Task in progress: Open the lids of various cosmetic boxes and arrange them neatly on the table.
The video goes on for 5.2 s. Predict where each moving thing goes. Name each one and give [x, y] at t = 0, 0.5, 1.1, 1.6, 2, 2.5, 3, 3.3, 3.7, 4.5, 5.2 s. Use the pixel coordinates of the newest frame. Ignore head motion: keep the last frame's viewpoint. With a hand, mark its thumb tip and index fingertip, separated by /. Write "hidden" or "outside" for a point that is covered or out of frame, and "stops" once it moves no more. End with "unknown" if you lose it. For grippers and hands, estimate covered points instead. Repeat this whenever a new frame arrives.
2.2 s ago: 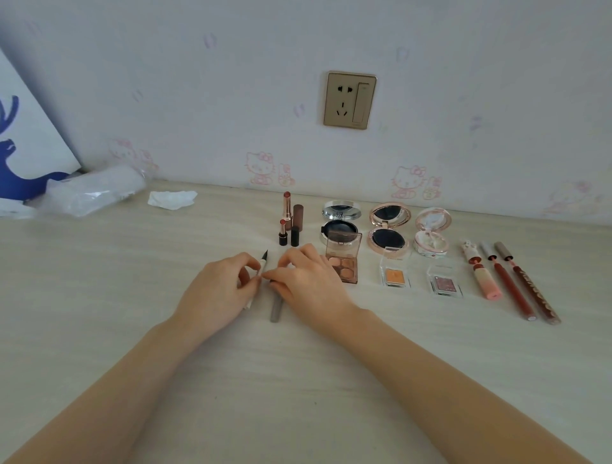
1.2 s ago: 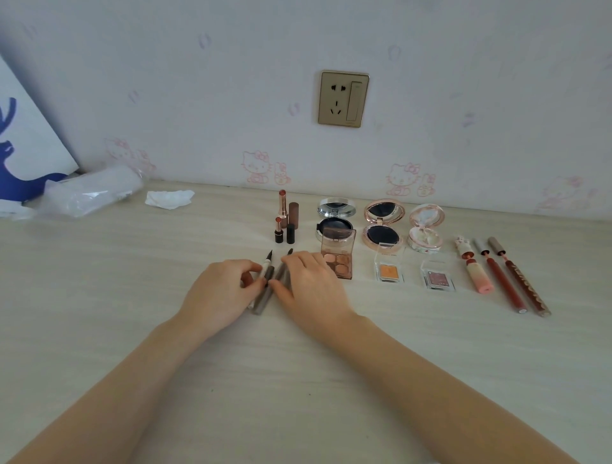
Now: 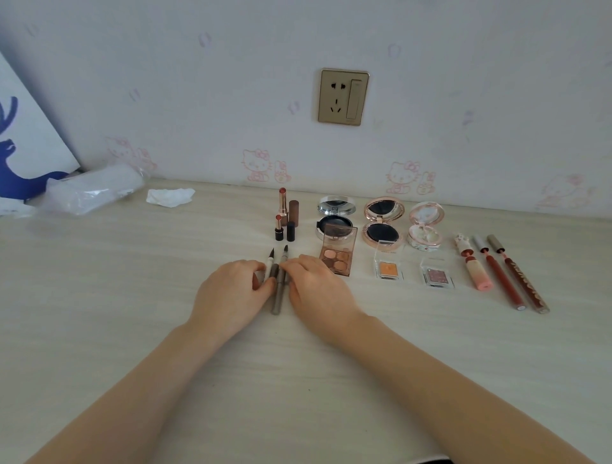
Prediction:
left hand: [274, 272]/[268, 270] [270, 274]/[267, 260] [269, 265]/[267, 253] [372, 281]/[375, 268] [541, 337]/[550, 318] outside outside outside outside outside outside
right hand: [296, 279]/[283, 259] [313, 282]/[303, 263] [318, 287]/[307, 264] [430, 304]/[418, 272] outside/[599, 325] outside outside outside outside outside outside

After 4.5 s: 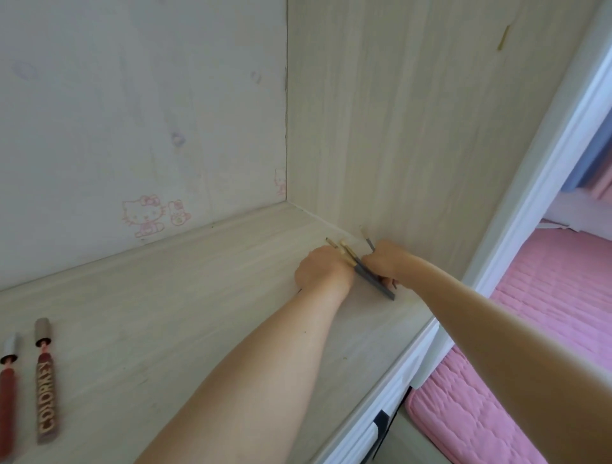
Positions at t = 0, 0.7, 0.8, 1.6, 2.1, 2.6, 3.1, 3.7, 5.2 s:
pair of large makeup brushes: [342, 283] [341, 289] [322, 306] [288, 270] [256, 297] [28, 407] outside outside hidden
bunch of thin makeup brushes: [368, 269] [363, 272] [361, 269] [352, 255] [337, 271] [212, 306] outside outside outside
left hand: [338, 260]/[330, 261] [334, 260]/[322, 255] [322, 260]/[315, 255] [294, 248]/[297, 257] [264, 277]/[272, 286] [58, 370]/[83, 362] outside outside unknown
right hand: [364, 259]/[375, 272] [355, 272]/[367, 278] [354, 271]/[369, 276] [348, 254]/[358, 251] [327, 272]/[338, 275] [200, 313]/[190, 325] outside outside outside

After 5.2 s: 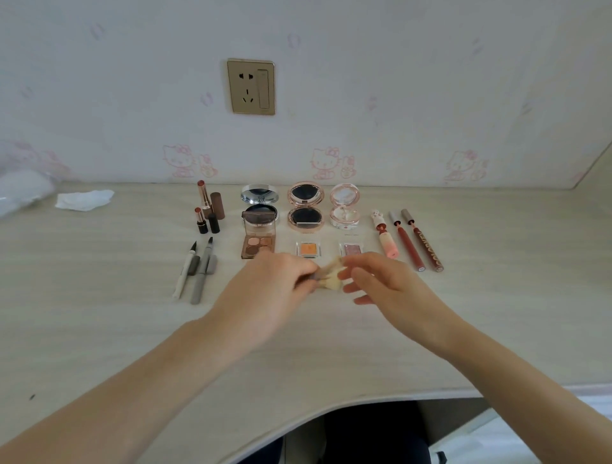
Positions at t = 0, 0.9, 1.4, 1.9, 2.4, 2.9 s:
pair of large makeup brushes: [323, 284] [323, 284] [323, 284] [295, 279] [308, 282] [305, 284]
bunch of thin makeup brushes: [311, 276] [300, 331] [298, 321] [300, 301] [309, 303] [309, 304]
left hand: [316, 276]/[311, 287] [234, 366]/[271, 330] [257, 330]/[275, 322] [296, 308]/[292, 262] [312, 323]/[306, 270] [314, 323]/[302, 268]
right hand: [354, 269]/[337, 261] [342, 342]/[325, 322] [337, 322]/[321, 311] [325, 300]/[307, 268] [342, 315]/[315, 289] [345, 314]/[322, 284]

